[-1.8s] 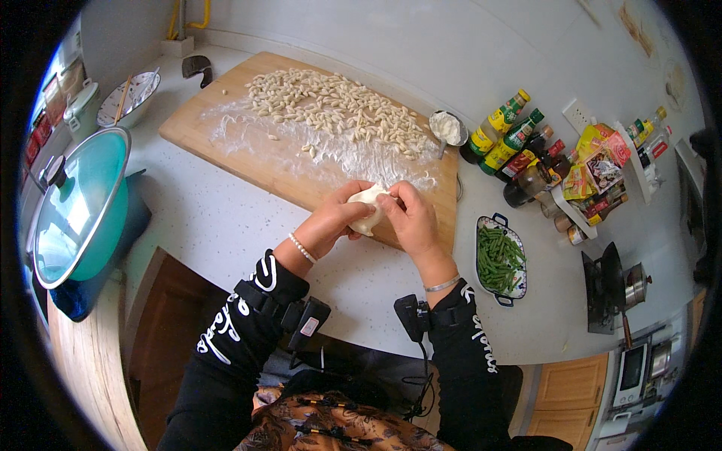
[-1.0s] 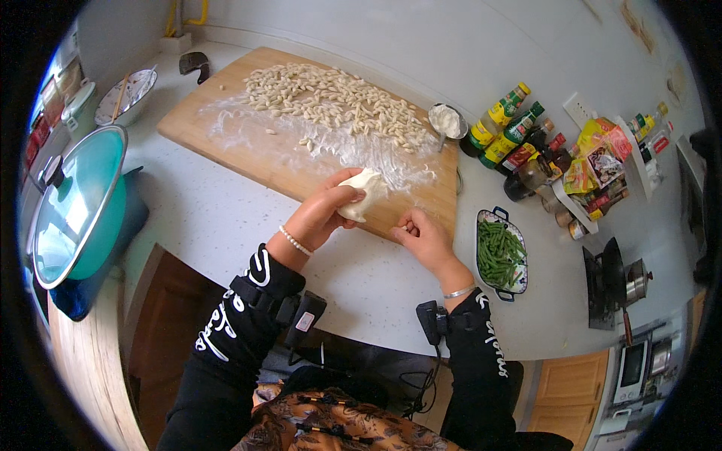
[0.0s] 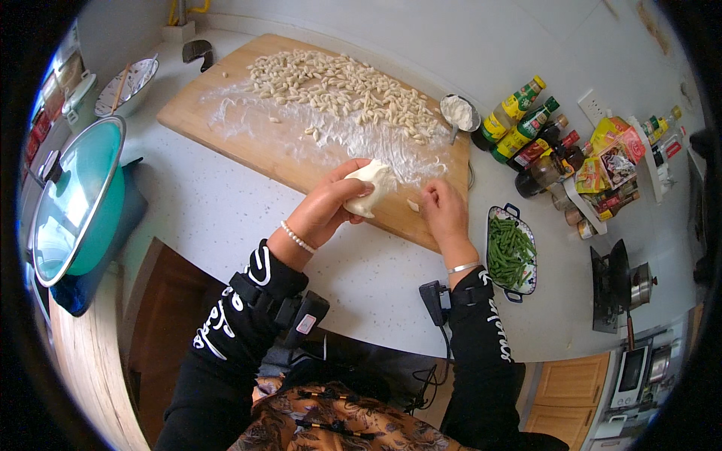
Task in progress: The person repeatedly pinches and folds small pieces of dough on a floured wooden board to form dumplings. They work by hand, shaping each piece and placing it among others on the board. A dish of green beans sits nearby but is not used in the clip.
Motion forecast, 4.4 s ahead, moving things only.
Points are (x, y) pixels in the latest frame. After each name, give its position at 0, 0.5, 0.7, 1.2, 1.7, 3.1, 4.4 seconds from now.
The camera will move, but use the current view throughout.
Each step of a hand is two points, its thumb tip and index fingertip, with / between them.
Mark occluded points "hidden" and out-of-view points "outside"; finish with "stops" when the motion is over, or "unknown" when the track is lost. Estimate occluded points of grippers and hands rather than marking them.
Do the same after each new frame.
lump of white dough: (369, 188) (362, 182) (363, 182) (374, 192) (383, 200) (368, 185) (379, 194)
left hand: (368, 186)/(380, 166) (363, 176)/(370, 160) (366, 177)/(370, 159) (375, 187)/(384, 173) (384, 199)/(394, 187) (367, 179)/(375, 162) (379, 190)/(387, 176)
right hand: (422, 192)/(430, 191) (429, 161)/(422, 152) (422, 166)/(416, 153) (384, 189)/(387, 186) (408, 186)/(414, 186) (431, 194)/(432, 188) (400, 189)/(408, 187)

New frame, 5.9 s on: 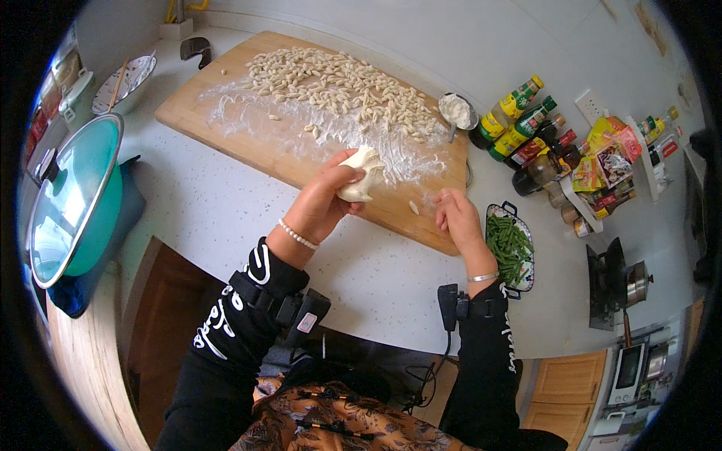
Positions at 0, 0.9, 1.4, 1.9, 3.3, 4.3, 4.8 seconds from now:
lump of white dough: (360, 175) (369, 179) (370, 179) (363, 174) (362, 177) (325, 153) (318, 156)
left hand: (359, 168)/(365, 154) (369, 173)/(374, 159) (375, 171)/(375, 159) (369, 168)/(373, 157) (366, 171)/(369, 159) (318, 144)/(325, 139) (310, 143)/(316, 144)
right hand: (438, 194)/(433, 198) (376, 183)/(382, 178) (376, 186)/(386, 182) (431, 189)/(430, 190) (402, 212)/(414, 200) (426, 145)/(424, 129) (394, 142)/(375, 132)

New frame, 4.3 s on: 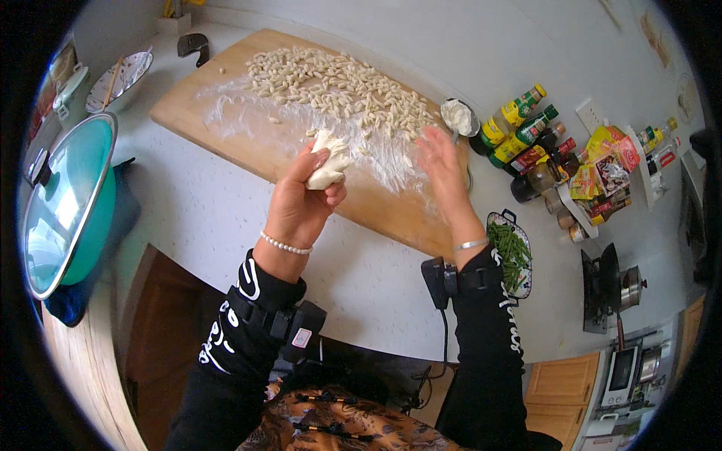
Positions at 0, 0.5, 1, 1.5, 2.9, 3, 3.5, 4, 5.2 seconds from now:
lump of white dough: (328, 160) (321, 162) (328, 171) (334, 175) (358, 199) (361, 201) (369, 208) (345, 190) (343, 190)
left hand: (321, 150)/(329, 145) (313, 149)/(319, 150) (321, 157)/(329, 156) (327, 162)/(335, 157) (347, 171)/(374, 189) (354, 175)/(378, 190) (379, 197)/(385, 197) (344, 174)/(356, 177) (341, 174)/(352, 175)
right hand: (429, 152)/(427, 135) (395, 148)/(376, 137) (387, 122)/(380, 104) (367, 123)/(365, 109) (367, 200)/(373, 187) (369, 198)/(375, 190) (387, 190)/(391, 191) (396, 213)/(400, 205) (413, 188)/(419, 183)

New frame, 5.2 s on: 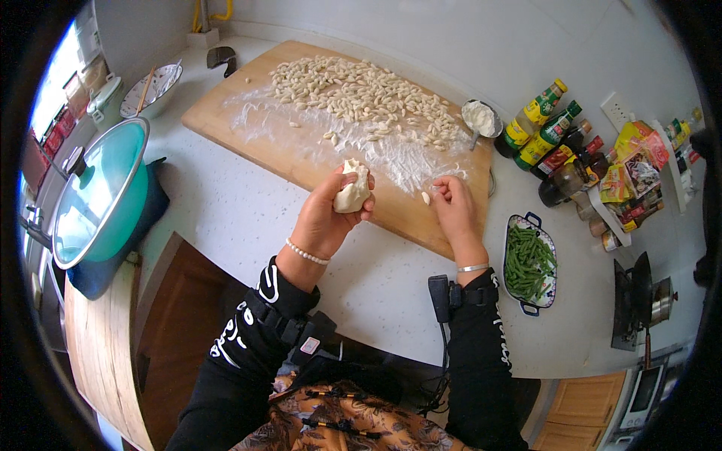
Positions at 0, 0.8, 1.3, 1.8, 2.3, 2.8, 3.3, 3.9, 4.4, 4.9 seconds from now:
lump of white dough: (352, 187) (363, 191) (372, 208) (379, 206) (367, 197) (365, 198) (365, 199) (371, 207) (370, 203) (368, 199)
small dough piece: hidden hidden hidden hidden hidden hidden hidden (413, 224) (421, 207) hidden
left hand: (349, 172)/(362, 173) (364, 174)/(377, 171) (374, 179)/(383, 188) (382, 186)/(388, 194) (364, 174)/(374, 185) (362, 174)/(371, 182) (364, 177)/(373, 185) (369, 185)/(382, 187) (369, 179)/(378, 188) (364, 175)/(376, 184)
right hand: (433, 190)/(439, 185) (408, 182)/(398, 170) (379, 196)/(389, 191) (404, 186)/(409, 186) (423, 212)/(424, 209) (422, 211)/(426, 211) (413, 220)/(417, 217) (412, 220)/(427, 201) (432, 191)/(438, 187) (445, 168)/(442, 154)

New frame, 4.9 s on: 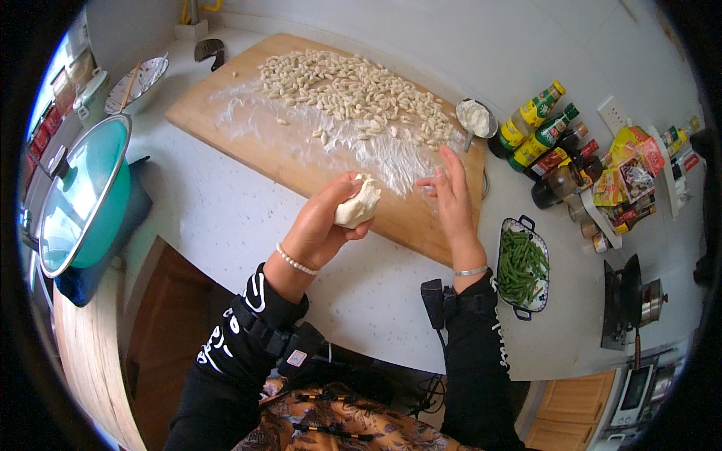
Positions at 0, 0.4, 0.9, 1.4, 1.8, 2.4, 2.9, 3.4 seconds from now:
lump of white dough: (359, 203) (370, 208) (382, 206) (377, 217) (381, 215) (359, 196) stops
small dough piece: hidden hidden hidden hidden hidden hidden (406, 223) (416, 208)
left hand: (355, 178)/(367, 187) (372, 185)/(379, 189) (369, 180)/(391, 197) (382, 191)/(390, 202) (382, 197)/(393, 203) (352, 175)/(364, 175) (349, 184)/(365, 178) (346, 181)/(363, 176)
right hand: (439, 170)/(436, 155) (396, 197)/(389, 193) (401, 194)/(401, 191) (387, 206)/(398, 197) (415, 190)/(419, 190) (407, 228)/(416, 212) (405, 219)/(424, 200) (423, 199)/(432, 194)

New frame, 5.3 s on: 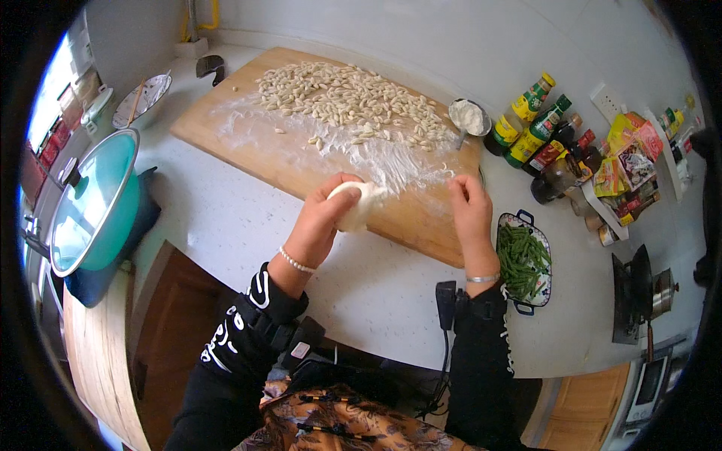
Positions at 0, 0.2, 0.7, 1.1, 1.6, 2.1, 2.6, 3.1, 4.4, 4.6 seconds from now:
lump of white dough: (357, 204) (354, 201) (353, 203) (353, 202) (352, 200) (364, 206) (369, 216) (368, 222) (357, 212) (356, 211)
left hand: (360, 193)/(370, 190) (349, 184)/(363, 182) (350, 186)/(363, 184) (349, 185)/(361, 183) (347, 182)/(361, 182) (360, 190)/(369, 186) (369, 201)/(379, 193) (381, 209)/(389, 202) (360, 197)/(368, 191) (357, 194)/(368, 190)
right hand: (436, 183)/(438, 181) (407, 220)/(413, 200) (404, 223)/(413, 190) (417, 208)/(425, 185) (426, 182)/(423, 168) (382, 201)/(379, 190) (381, 209)/(389, 202) (386, 208)/(394, 206) (411, 214)/(425, 180) (419, 205)/(430, 180)

